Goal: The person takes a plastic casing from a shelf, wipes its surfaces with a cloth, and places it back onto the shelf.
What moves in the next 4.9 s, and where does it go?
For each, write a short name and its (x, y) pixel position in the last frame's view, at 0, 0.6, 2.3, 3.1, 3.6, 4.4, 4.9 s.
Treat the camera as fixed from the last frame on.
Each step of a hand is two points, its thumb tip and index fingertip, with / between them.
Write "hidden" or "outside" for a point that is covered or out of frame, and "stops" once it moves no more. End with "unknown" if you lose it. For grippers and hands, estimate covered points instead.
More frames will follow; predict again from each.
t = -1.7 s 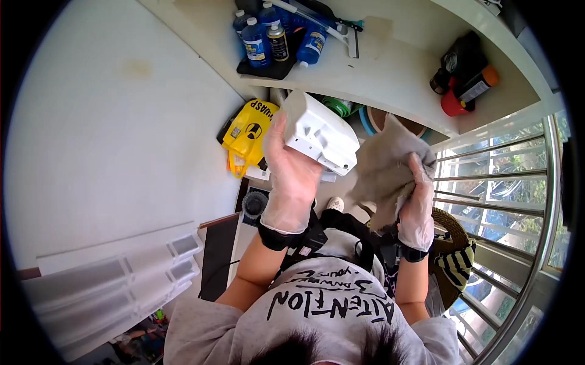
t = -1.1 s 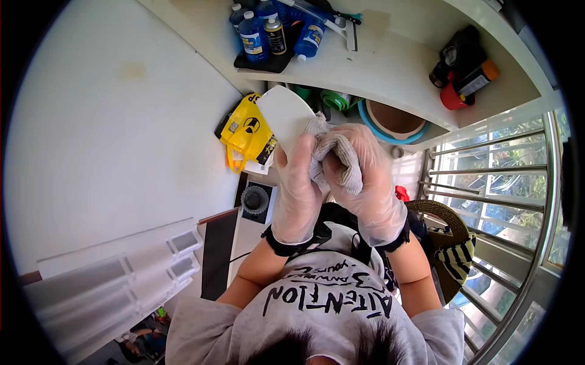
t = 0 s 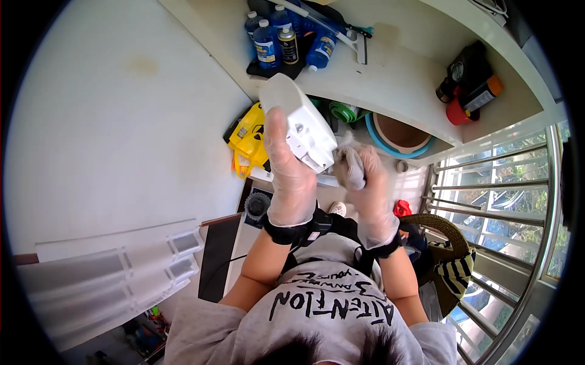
white plastic casing: (302, 123) (297, 117) (323, 125) (326, 128) (370, 105) (366, 157) (368, 172)
grey cloth: (348, 162) (326, 153) (363, 176) (386, 168) (372, 142) (403, 125) (383, 152)
left hand: (264, 111)/(298, 95) (275, 107)/(301, 105) (349, 151)/(337, 123) (297, 116)/(327, 104) (323, 141)/(357, 126) (321, 143)/(358, 158) (363, 158)/(372, 164)
right hand: (345, 164)/(348, 149) (326, 162)/(319, 128) (385, 181)/(382, 176) (417, 168)/(401, 138) (364, 181)/(355, 154) (399, 125)/(394, 112) (381, 149)/(376, 138)

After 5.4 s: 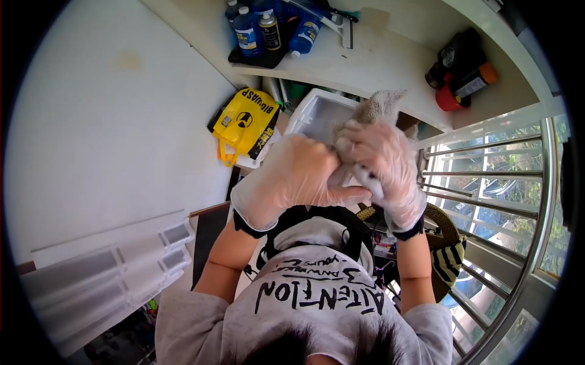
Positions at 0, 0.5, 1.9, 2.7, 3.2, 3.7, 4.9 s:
white plastic casing: (320, 123) (344, 147) (351, 152) (329, 155) (322, 141) (322, 150) (323, 143)
grey cloth: (373, 123) (382, 132) (411, 145) (362, 154) (393, 154) (370, 140) (394, 141)
left hand: (360, 193)/(328, 163) (353, 181)/(328, 168) (320, 107)/(357, 130) (312, 108)/(340, 114) (278, 108)/(309, 105) (273, 124)/(315, 113) (242, 150)/(292, 110)
right hand: (365, 152)/(355, 137) (382, 142)/(384, 129) (431, 142)/(423, 129) (356, 178)/(347, 159) (413, 148)/(404, 134) (355, 150)/(355, 133) (392, 130)/(387, 116)

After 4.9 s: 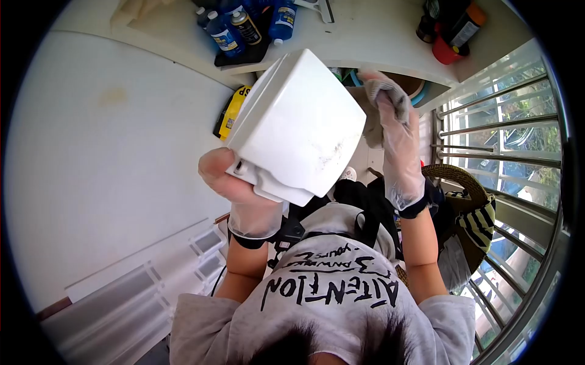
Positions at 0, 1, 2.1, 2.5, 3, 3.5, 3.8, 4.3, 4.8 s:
white plastic casing: (297, 126) (277, 109) (274, 113) (267, 115) (271, 117) (296, 142) (282, 140) (269, 145) (277, 151)
grey cloth: (384, 105) (326, 138) (308, 168) (424, 136) (443, 173) (465, 160) (448, 176) (429, 186) (429, 203)
left hand: (213, 155)/(256, 102) (204, 145)/(266, 98) (192, 135)/(241, 96) (200, 120)/(242, 91) (273, 152)/(266, 125) (293, 154)/(290, 135) (277, 153)/(279, 136) (269, 163)/(269, 140) (274, 168)/(278, 146)
right hand: (379, 93)/(370, 79) (315, 137)/(324, 115) (312, 146)/(313, 122) (368, 147)/(369, 138) (328, 157)/(330, 144) (323, 153)/(325, 140) (316, 160)/(316, 148) (304, 188)/(305, 176) (294, 199)/(296, 188)

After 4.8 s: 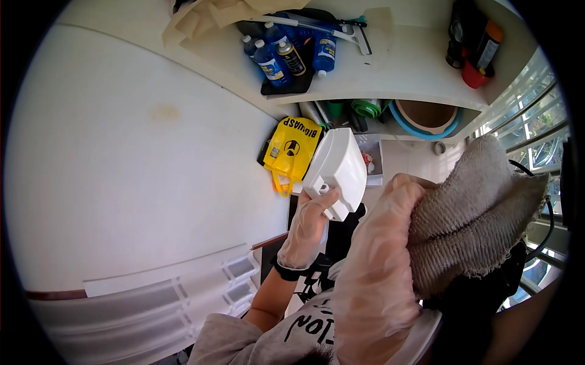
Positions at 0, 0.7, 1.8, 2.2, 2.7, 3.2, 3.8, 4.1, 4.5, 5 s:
white plastic casing: (336, 172) (311, 185) (329, 198) (352, 203) (349, 215) (372, 218) (364, 203) (344, 190) (310, 179) (306, 170)
grey cloth: (473, 217) (453, 274) (380, 253) (413, 269) (414, 274) (430, 262) (432, 263) (437, 255) (449, 182) (446, 99)
clear plastic box of tools: hidden hidden (453, 246) (453, 246) (453, 246) (449, 242) (452, 241) (452, 222) (442, 147) (425, 76)
left hand: (335, 187)/(336, 168) (293, 194)/(306, 175) (310, 192)/(324, 171) (362, 212)/(358, 193) (363, 211)/(355, 203) (383, 212)/(374, 210) (376, 193)/(363, 191) (353, 177)/(347, 179) (317, 166)/(311, 172) (311, 153)/(309, 161)
right hand: (351, 219)/(352, 208) (363, 227)/(368, 212) (412, 257)/(422, 232) (440, 256)/(427, 254) (430, 260)/(423, 265) (439, 250)/(440, 248) (442, 255)/(443, 250) (447, 242)/(444, 235) (453, 163)/(449, 167) (444, 83)/(442, 84)

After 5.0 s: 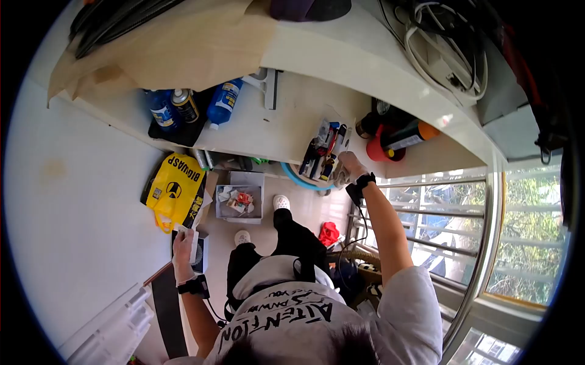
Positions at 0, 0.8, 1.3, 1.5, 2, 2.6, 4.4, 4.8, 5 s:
white plastic casing: (187, 243) (281, 198) (278, 211) (278, 209) (269, 217) (268, 214) (269, 211) (270, 206) (276, 206)
grey cloth: (340, 175) (357, 151) (356, 172) (357, 176) (333, 170) (344, 130) (364, 178) (355, 132) (355, 127)
clear plastic box of tools: (325, 150) (327, 127) (327, 127) (327, 127) (327, 127) (331, 98) (353, 107) (360, 106) (357, 101)
small dark jar: (367, 125) (364, 126) (359, 144) (361, 149) stops
left hand: (191, 227)/(189, 230) (292, 191)/(279, 186) (289, 202)/(280, 203) (287, 200)/(277, 201) (270, 205)/(262, 204) (270, 204)/(265, 207) (268, 202)/(264, 202) (269, 197)/(264, 197) (272, 200)/(269, 200)
right hand: (343, 160)/(341, 160) (358, 132)/(361, 126) (358, 149)/(360, 150) (360, 155)/(362, 155) (337, 162)/(338, 153) (350, 124)/(347, 117) (356, 157)/(359, 162) (353, 114)/(361, 116) (354, 108)/(362, 108)

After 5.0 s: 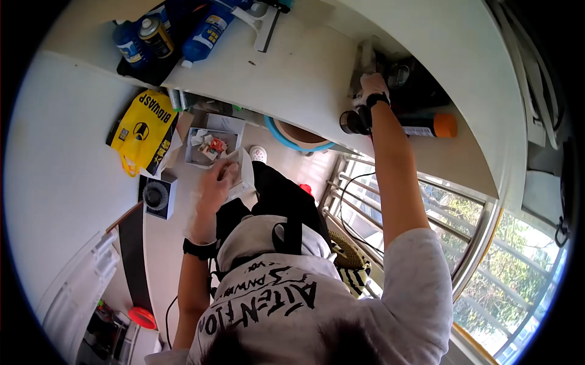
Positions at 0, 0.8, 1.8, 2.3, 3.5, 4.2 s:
white plastic casing: (237, 173) (226, 180) (220, 163) (228, 164) (300, 146) (297, 142)
grey cloth: (358, 94) (360, 94) (366, 153) (371, 159) (391, 149) (403, 150)
clear plastic box of tools: (368, 66) (364, 69) (371, 90) stops
spray can with orange cap: (427, 127) (427, 127) (427, 127) (427, 127) (419, 129) (435, 138)
left hand: (233, 165)/(231, 163) (219, 172)/(219, 171) (219, 151)/(216, 147) (226, 152)/(225, 150) (310, 164)/(318, 143) (306, 163)/(313, 156)
right hand: (363, 72)/(372, 75) (368, 87)/(370, 79) (398, 142)/(383, 141) (397, 145)/(391, 145) (408, 125)/(421, 126) (423, 135)/(436, 134)

